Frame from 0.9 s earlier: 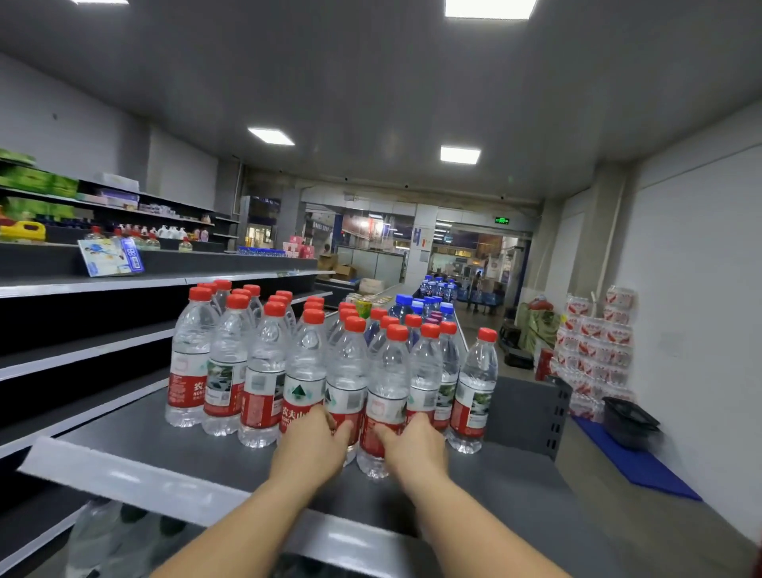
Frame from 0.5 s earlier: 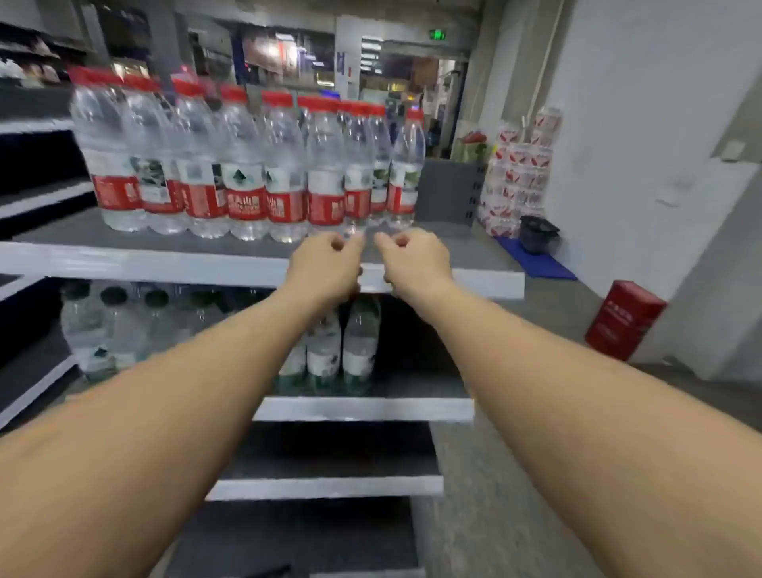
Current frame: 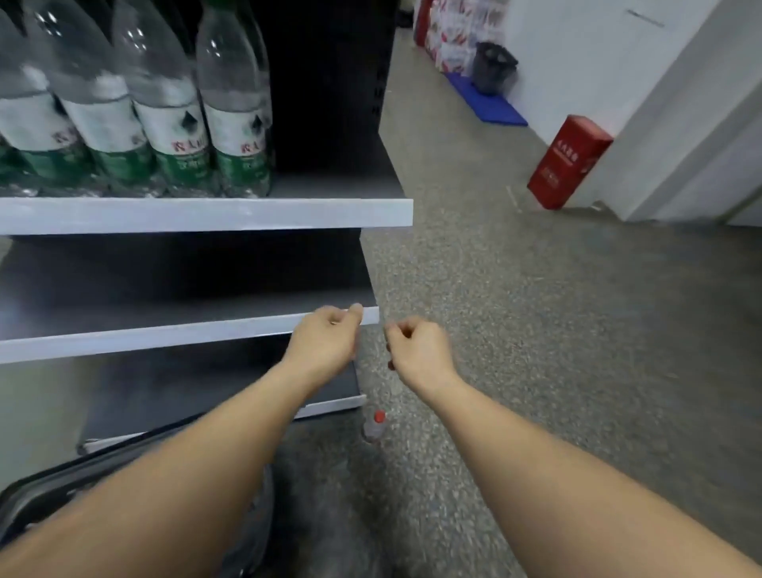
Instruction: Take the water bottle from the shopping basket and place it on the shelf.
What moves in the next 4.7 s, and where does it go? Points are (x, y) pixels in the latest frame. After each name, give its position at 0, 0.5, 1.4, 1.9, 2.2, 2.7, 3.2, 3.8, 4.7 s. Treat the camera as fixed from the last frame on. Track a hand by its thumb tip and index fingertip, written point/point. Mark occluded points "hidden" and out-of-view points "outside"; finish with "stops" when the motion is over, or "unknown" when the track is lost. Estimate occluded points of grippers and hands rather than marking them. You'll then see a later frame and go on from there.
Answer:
red-capped water bottle with green mountain logo: (375, 425) (375, 425) (409, 284) hidden hidden hidden hidden outside outside
left hand: (360, 299)/(359, 333) (354, 394)/(355, 407) (430, 320)/(412, 267) unknown
right hand: (385, 323)/(386, 350) (374, 401)/(378, 406) (414, 255)/(432, 233) unknown

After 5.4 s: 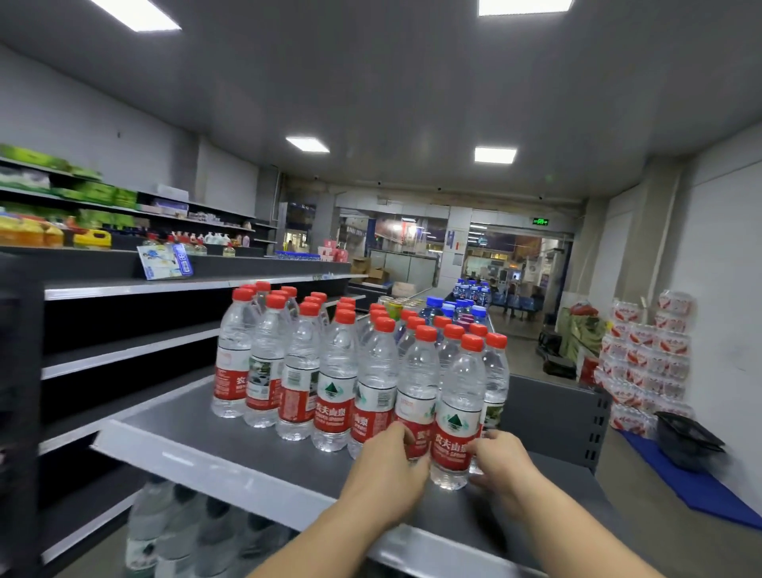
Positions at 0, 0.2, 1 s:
left hand: (431, 453)/(420, 442) (362, 453)/(357, 444) (275, 434)/(275, 422)
right hand: (466, 454)/(455, 443) (442, 448)/(438, 440) (428, 450)/(445, 461)

